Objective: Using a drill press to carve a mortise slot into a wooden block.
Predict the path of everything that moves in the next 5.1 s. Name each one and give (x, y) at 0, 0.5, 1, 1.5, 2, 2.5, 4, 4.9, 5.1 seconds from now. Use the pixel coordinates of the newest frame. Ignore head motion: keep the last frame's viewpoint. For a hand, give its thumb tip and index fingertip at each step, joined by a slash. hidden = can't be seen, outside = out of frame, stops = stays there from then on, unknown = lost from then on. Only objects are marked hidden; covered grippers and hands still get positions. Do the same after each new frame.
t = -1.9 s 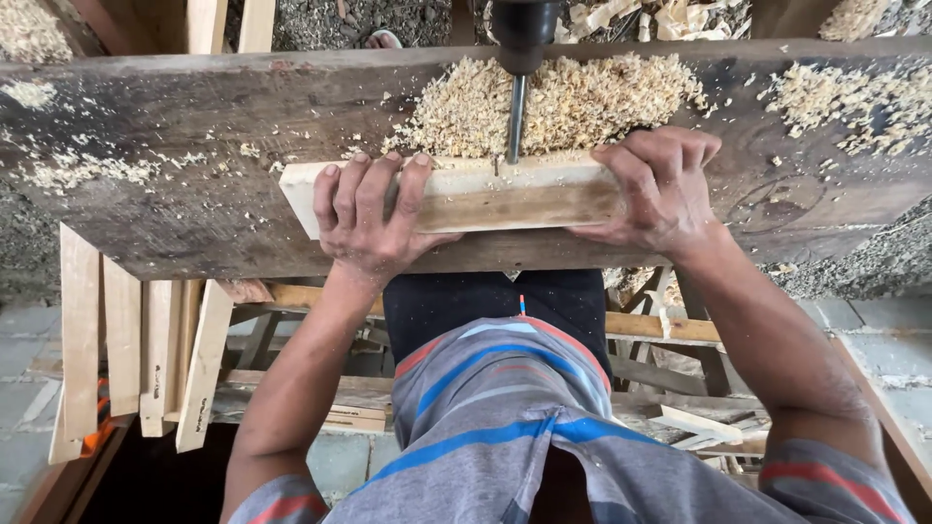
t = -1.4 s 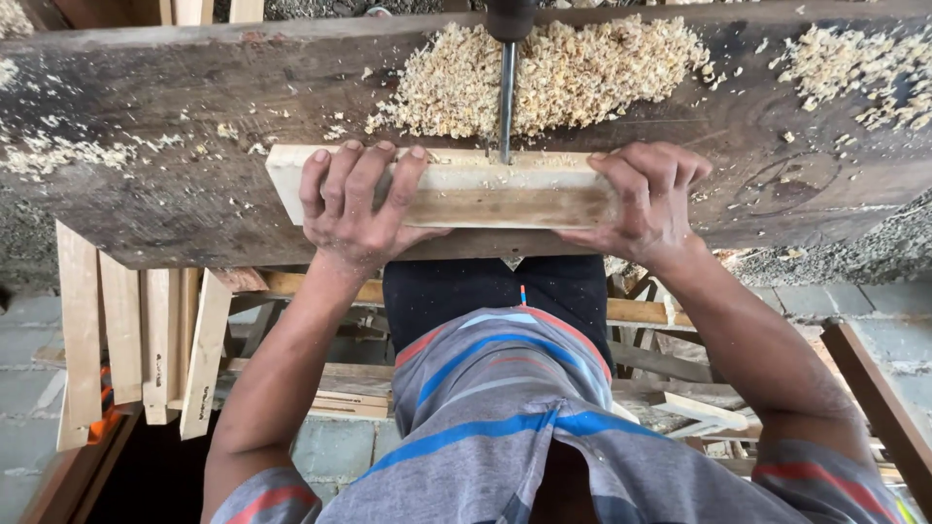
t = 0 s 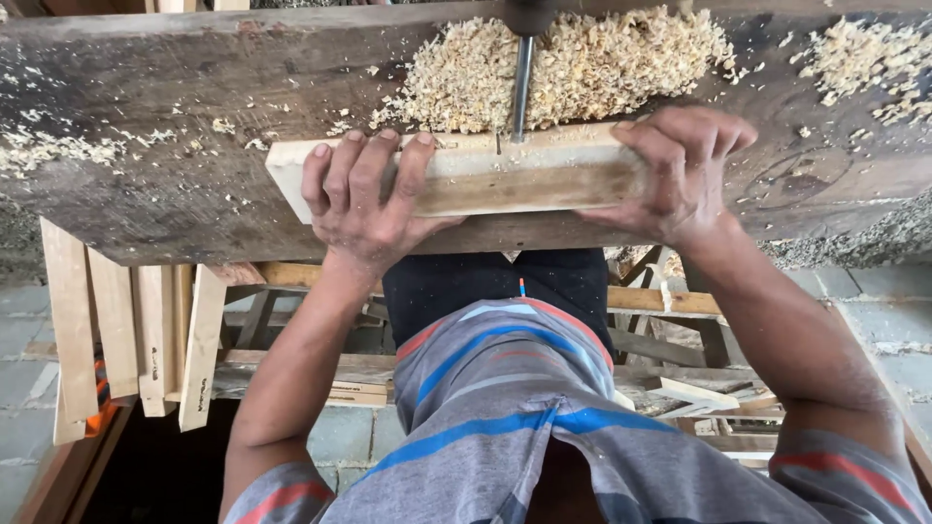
pale wooden block: (481, 172) (484, 170) (480, 172) (471, 169) (525, 170) (508, 171) (479, 213) (467, 185) (465, 179)
left hand: (470, 214)/(420, 136) (476, 211)/(426, 134) (476, 206)/(428, 131) (463, 194)/(416, 132) (514, 213)/(445, 156) (493, 197)/(416, 195) (475, 251)/(436, 184) (456, 227)/(423, 153) (461, 211)/(422, 146)
right hand: (572, 214)/(630, 125) (584, 219)/(630, 117) (575, 220)/(624, 131) (567, 221)/(610, 130) (610, 198)/(680, 124) (600, 219)/(657, 118) (567, 247)/(603, 175) (567, 226)/(598, 141) (559, 219)/(591, 141)

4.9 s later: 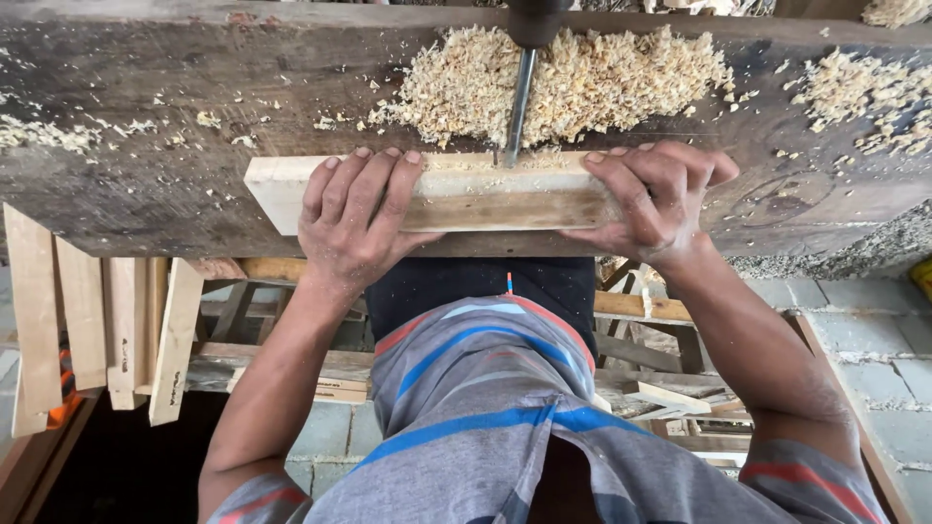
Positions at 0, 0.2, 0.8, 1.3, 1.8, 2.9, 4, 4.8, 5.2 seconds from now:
pale wooden block: (459, 192) (456, 187) (454, 170) (447, 184) (452, 202) (471, 182) (450, 175) stops
left hand: (446, 236)/(414, 158) (452, 219)/(414, 151) (450, 201)/(411, 135) (455, 219)/(407, 142) (449, 245)/(408, 169) (467, 213)/(426, 147) (450, 215)/(411, 137) (459, 218)/(421, 143) (454, 212)/(414, 138)
right hand: (557, 238)/(593, 154) (550, 232)/(587, 154) (559, 211)/(592, 134) (547, 225)/(586, 142) (550, 246)/(591, 173) (568, 221)/(608, 146) (545, 226)/(599, 146) (546, 233)/(600, 153) (545, 227)/(598, 142)

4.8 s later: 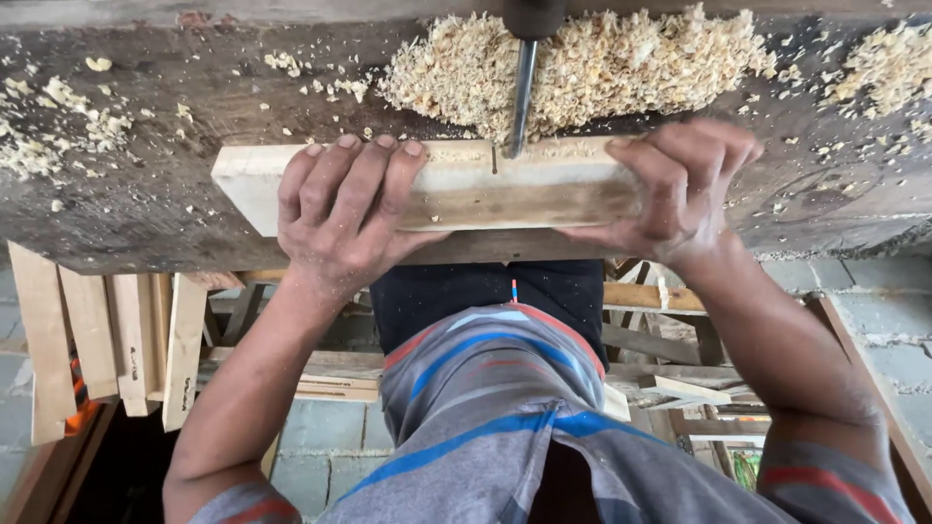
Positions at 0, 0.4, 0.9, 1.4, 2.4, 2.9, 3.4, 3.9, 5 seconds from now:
pale wooden block: (454, 186) (455, 183) (450, 183) (446, 205) (444, 196) (442, 195) (442, 193) (441, 191) (441, 185)
left hand: (460, 231)/(413, 146) (454, 225)/(405, 141) (454, 224)/(400, 141) (444, 246)/(398, 173) (437, 233)/(394, 165) (435, 234)/(393, 165) (435, 228)/(392, 161) (435, 231)/(389, 154) (445, 214)/(386, 147)
right hand: (560, 241)/(623, 148) (560, 234)/(620, 136) (557, 236)/(616, 137) (539, 250)/(593, 167) (535, 243)/(592, 159) (537, 242)/(591, 157) (527, 242)/(592, 151) (528, 246)/(597, 148) (534, 228)/(603, 150)

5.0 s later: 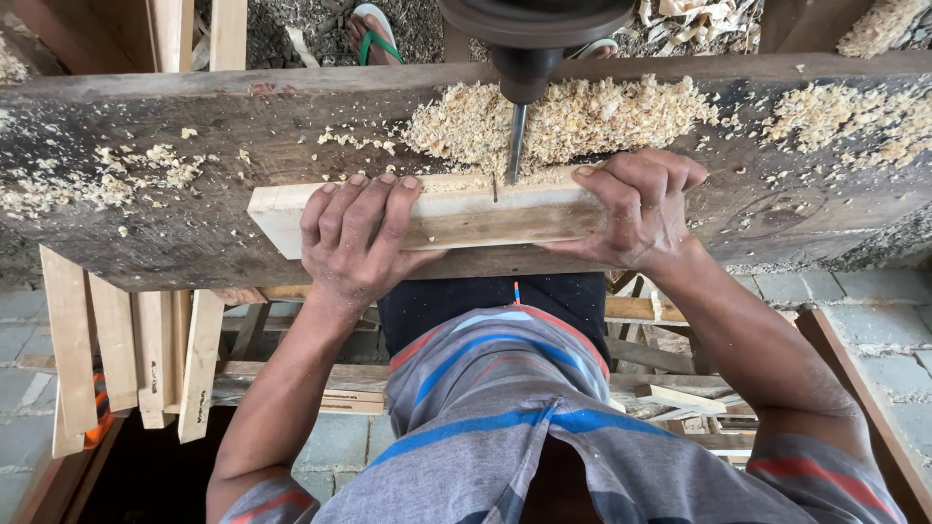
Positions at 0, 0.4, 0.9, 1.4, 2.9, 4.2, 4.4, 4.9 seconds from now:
pale wooden block: (454, 211) (456, 216) (456, 230) (466, 255) (456, 217) (464, 205) (464, 203) (470, 214)
left hand: (457, 235)/(412, 182) (456, 245)/(413, 185) (449, 265)/(426, 198) (478, 283)/(427, 220) (457, 249)/(420, 187) (446, 232)/(420, 176) (463, 240)/(422, 171) (464, 248)/(422, 198)
right hand: (531, 245)/(584, 182) (533, 250)/(582, 182) (554, 273)/(581, 190) (580, 240)/(597, 211) (580, 196)/(597, 196) (580, 181)/(600, 178) (594, 185)/(609, 190) (573, 189)/(599, 181)

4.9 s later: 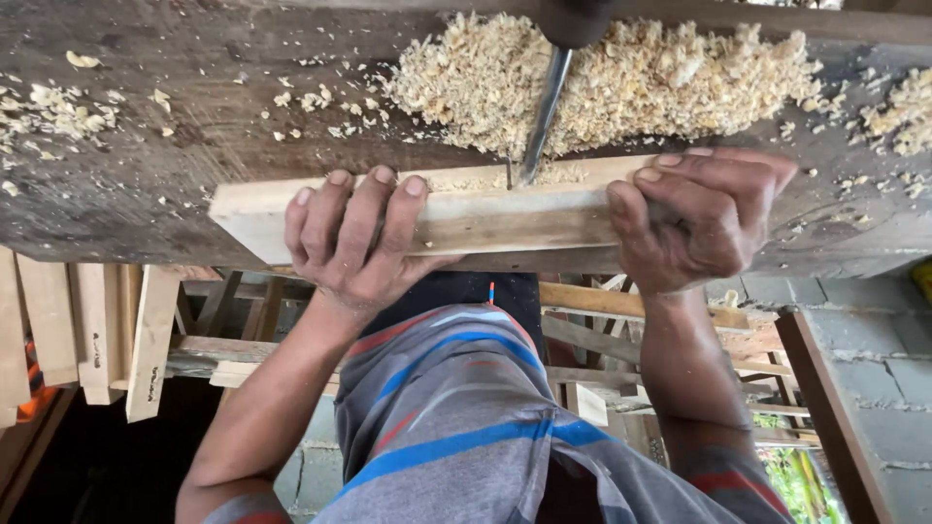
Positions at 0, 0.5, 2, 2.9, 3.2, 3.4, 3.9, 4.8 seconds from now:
pale wooden block: (473, 211) (476, 213) (461, 190) (483, 187) (482, 190) (479, 185) (471, 182) (388, 202)
left hand: (460, 253)/(410, 184) (469, 258)/(424, 197) (468, 226)/(416, 154) (459, 187)/(459, 149) (471, 239)/(440, 159) (472, 231)/(440, 146) (459, 233)/(431, 151) (400, 199)/(382, 196)
right hand: (615, 191)/(648, 182) (613, 197)/(644, 191) (638, 172)/(661, 175) (670, 185)/(680, 189) (654, 181)/(669, 183) (663, 173)/(677, 181) (648, 172)/(662, 164) (532, 249)/(595, 178)

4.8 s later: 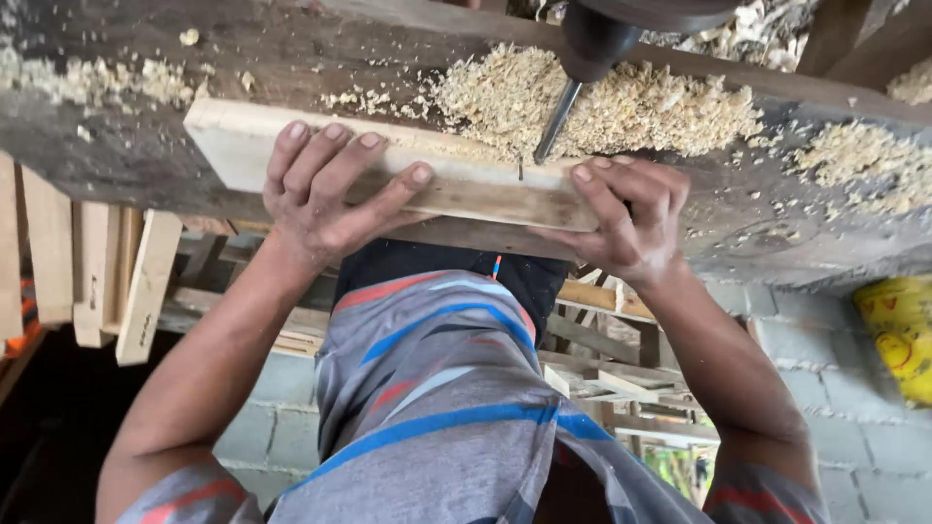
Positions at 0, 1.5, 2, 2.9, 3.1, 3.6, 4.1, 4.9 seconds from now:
pale wooden block: (422, 173) (573, 188) (462, 172) (458, 173) (416, 170) (455, 171) (409, 170) (563, 187)
left hand: (433, 171)/(422, 168) (574, 224)/(572, 189) (477, 211)/(455, 173) (479, 209)/(457, 176) (432, 195)/(411, 167) (482, 216)/(463, 171) (430, 200)/(409, 166) (578, 208)/(576, 187)
right hand: (530, 225)/(587, 172) (635, 221)/(718, 174) (555, 227)/(611, 173) (552, 225)/(614, 174) (519, 219)/(570, 167) (560, 228)/(618, 175) (517, 225)/(569, 170) (644, 232)/(714, 195)

